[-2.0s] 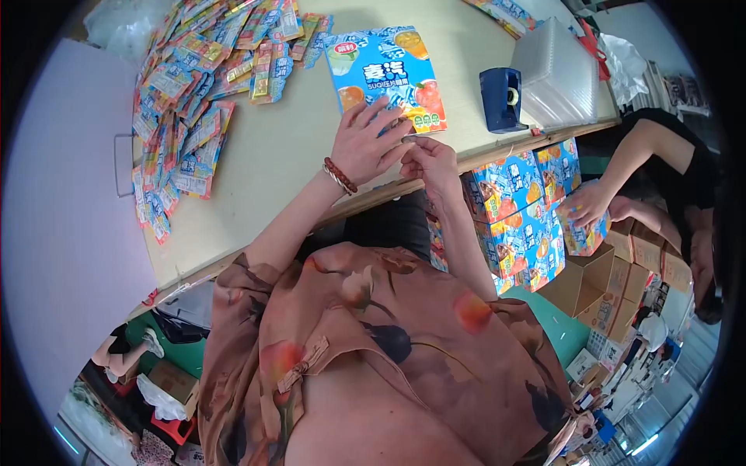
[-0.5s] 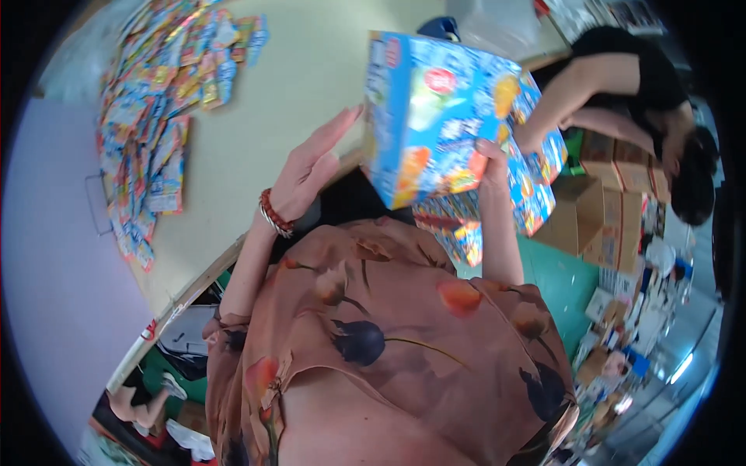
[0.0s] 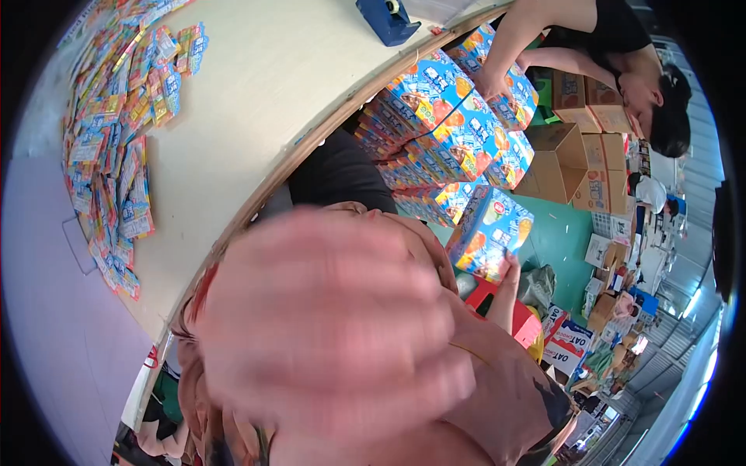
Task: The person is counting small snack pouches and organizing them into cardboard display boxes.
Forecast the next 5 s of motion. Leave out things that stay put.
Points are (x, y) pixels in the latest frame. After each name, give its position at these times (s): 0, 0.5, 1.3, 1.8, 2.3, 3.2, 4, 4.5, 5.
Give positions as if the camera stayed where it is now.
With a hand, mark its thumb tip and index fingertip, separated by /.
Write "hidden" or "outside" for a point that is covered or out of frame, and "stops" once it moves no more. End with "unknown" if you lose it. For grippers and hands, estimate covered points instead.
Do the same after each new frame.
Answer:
closed blue printed display box: (490, 233) (472, 208) hidden hidden hidden hidden hidden hidden hidden
foldable display box with white interior: hidden hidden outside outside outside outside (187, 69) (262, 46) (261, 38)
left hand: (414, 371)/(452, 353) outside/(441, 440) (250, 271)/(243, 223) (236, 229)/(205, 209) (227, 231)/(204, 220) (224, 226)/(203, 213) (166, 81)/(167, 86) (251, 56)/(222, 47) (214, 72)/(220, 41)
right hand: (507, 254)/(502, 240) (508, 208)/(500, 203) (463, 53)/(464, 40) outside outside outside (216, 64)/(208, 45) (279, 70)/(284, 56) (304, 7)/outside

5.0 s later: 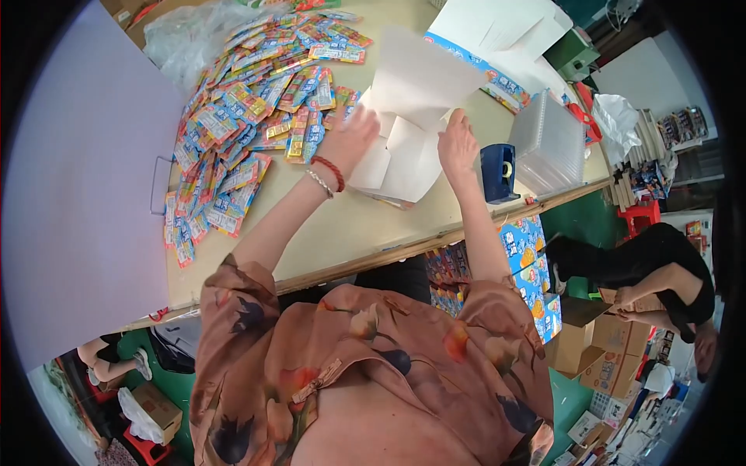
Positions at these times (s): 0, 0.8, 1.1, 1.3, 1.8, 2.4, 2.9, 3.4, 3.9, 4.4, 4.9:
foldable display box with white interior: (402, 140) (390, 137) (388, 139) (396, 136) (400, 128) (400, 128) (400, 128) (400, 127) (428, 125) (401, 121) (401, 121)
clear ribbed plastic tray: hidden hidden hidden (556, 138) (555, 141) (555, 139) (468, 178) (396, 153) (428, 154) (395, 137) (395, 137)
left hand: (349, 141)/(370, 117) (386, 193)/(379, 193) (388, 192)/(373, 182) (398, 180)/(384, 170) (414, 185)/(409, 182) (444, 215)/(446, 206) (434, 189)/(389, 104) (374, 169)/(375, 134) (398, 175)/(386, 135) (292, 96)/(282, 84) (205, 134)/(195, 151)
right hand: (444, 129)/(452, 118) (397, 163)/(392, 155) (511, 151)/(518, 143) (555, 171)/(559, 165) (559, 162)/(559, 163) (588, 125)/(589, 124) (512, 156)/(511, 143) (394, 113)/(397, 104) (436, 133)/(423, 122) (305, 84)/(303, 78) (245, 117)/(255, 82)

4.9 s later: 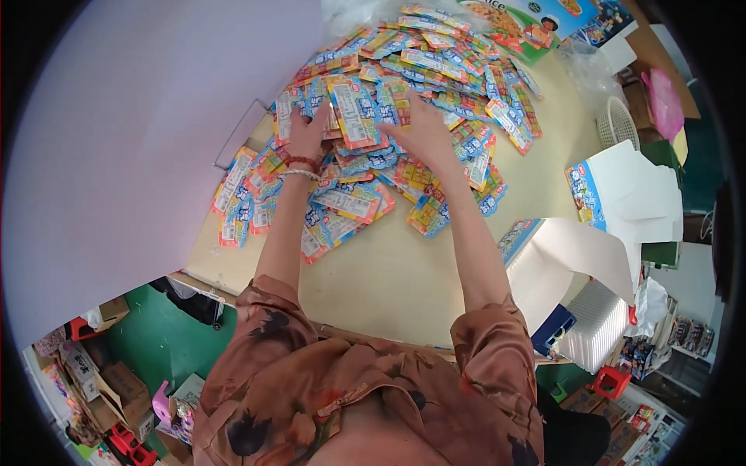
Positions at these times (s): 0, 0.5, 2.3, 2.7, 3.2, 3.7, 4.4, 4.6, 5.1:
bunch of colorful snack pouches: (356, 113) (356, 113) (325, 161) (309, 181) (352, 225) (320, 242) (373, 266) (376, 261) (371, 266)
left hand: (330, 104)/(301, 107) (367, 125)/(314, 107) (308, 175)/(297, 150) (285, 193)/(283, 169) (334, 245)/(318, 208) (313, 260)/(305, 227) (355, 277)/(345, 242) (355, 270)/(349, 240) (348, 269)/(351, 246)
right hand: (388, 123)/(421, 90) (428, 97)/(427, 94) (390, 196)/(395, 177) (367, 203)/(380, 179) (391, 235)/(384, 224) (433, 255)/(430, 243) (422, 236)/(422, 224) (430, 228)/(433, 216) (421, 224)/(428, 207)

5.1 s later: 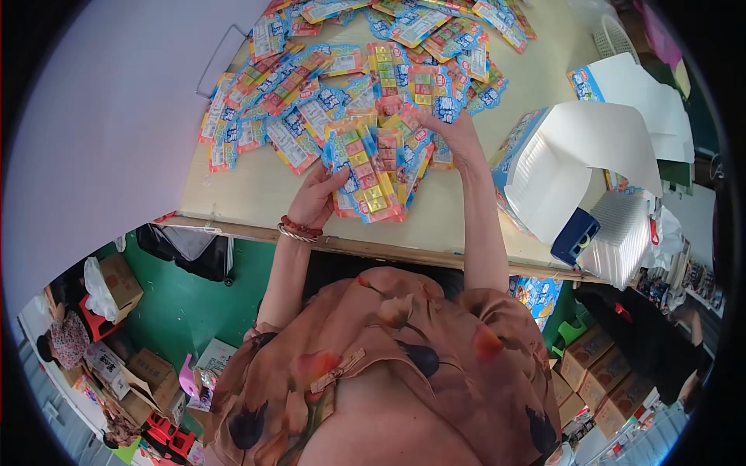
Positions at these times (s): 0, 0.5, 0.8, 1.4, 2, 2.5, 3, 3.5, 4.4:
bunch of colorful snack pouches: (371, 167) (358, 161) (377, 167) (385, 170) (365, 198) (362, 184) (369, 191) stops
left hand: (345, 171)/(347, 150) (327, 168)/(334, 142) (350, 173)/(353, 148) (378, 183)/(367, 157) (342, 205)/(357, 181) (349, 203)/(309, 159) (358, 212)/(335, 160) (358, 208)/(331, 157) (354, 210)/(322, 157)
right hand: (418, 115)/(424, 101) (447, 107)/(446, 100) (414, 128)/(411, 122) (443, 127)/(448, 123) (393, 145)/(391, 116) (361, 151)/(348, 159) (388, 198)/(381, 176) (394, 200)/(388, 191) (381, 168)/(377, 162)

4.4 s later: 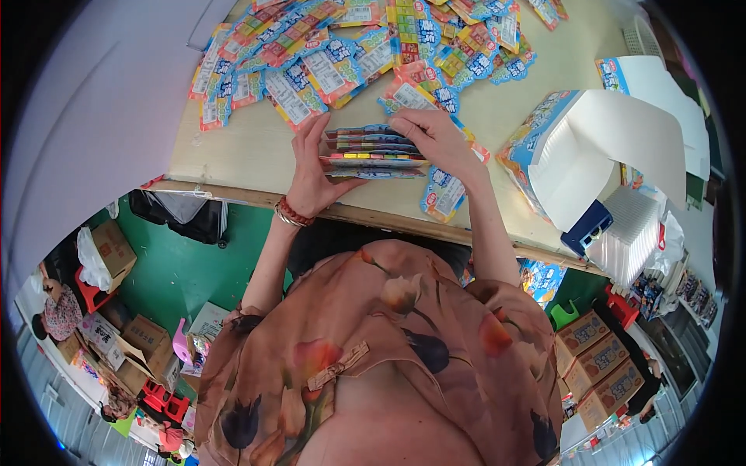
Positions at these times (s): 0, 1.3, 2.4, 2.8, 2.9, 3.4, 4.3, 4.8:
bunch of colorful snack pouches: (373, 153) (367, 160) (363, 169) (365, 170) (362, 171) (379, 179) stops
colorful snack pouch: (444, 190) (444, 190) (444, 190) (466, 164) (474, 167) (409, 159) hidden hidden
colorful snack pouch: (429, 84) (429, 84) (429, 84) (429, 84) (429, 84) (429, 84) (380, 153) hidden
left hand: (359, 174)/(327, 115) (354, 183)/(314, 132) (347, 186)/(343, 148) (346, 187)/(344, 150) (346, 190)/(345, 150) (360, 192)/(342, 123) (362, 199)/(345, 116) (364, 200)/(361, 135)
right hand: (393, 130)/(389, 123) (405, 116)/(400, 119) (475, 155)/(475, 113) (430, 198)/(473, 164) (448, 204)/(480, 168) (437, 166)/(430, 143) (412, 129)/(408, 126) (358, 83)/(330, 75)

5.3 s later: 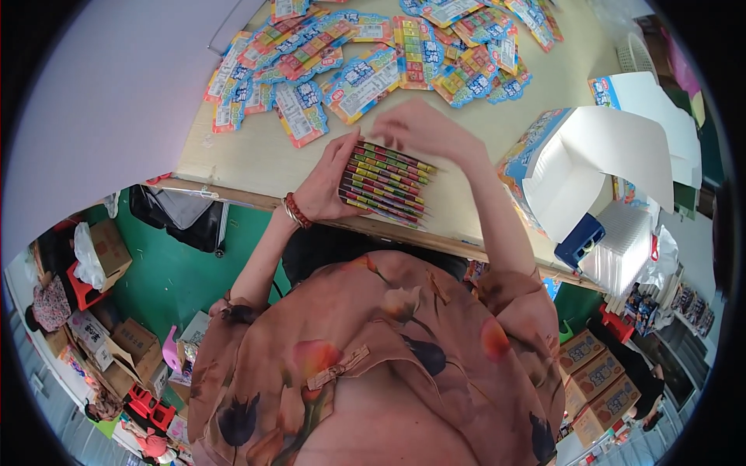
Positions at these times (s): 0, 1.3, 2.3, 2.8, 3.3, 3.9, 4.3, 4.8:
bunch of colorful snack pouches: (385, 182) (395, 165) (401, 170) stops
left hand: (368, 211)/(359, 130) (373, 194)/(371, 103) (375, 201)/(368, 117) (378, 204)/(361, 114) (379, 201)/(372, 119) (378, 197)/(371, 117) (384, 203)/(350, 113) (377, 205)/(363, 121)
right hand: (379, 135)/(378, 136) (453, 154)/(446, 123) (464, 180)/(460, 141) (449, 175)/(448, 140) (447, 172)/(462, 137) (447, 176)/(455, 154) (445, 171)/(456, 149) (440, 176)/(454, 149)

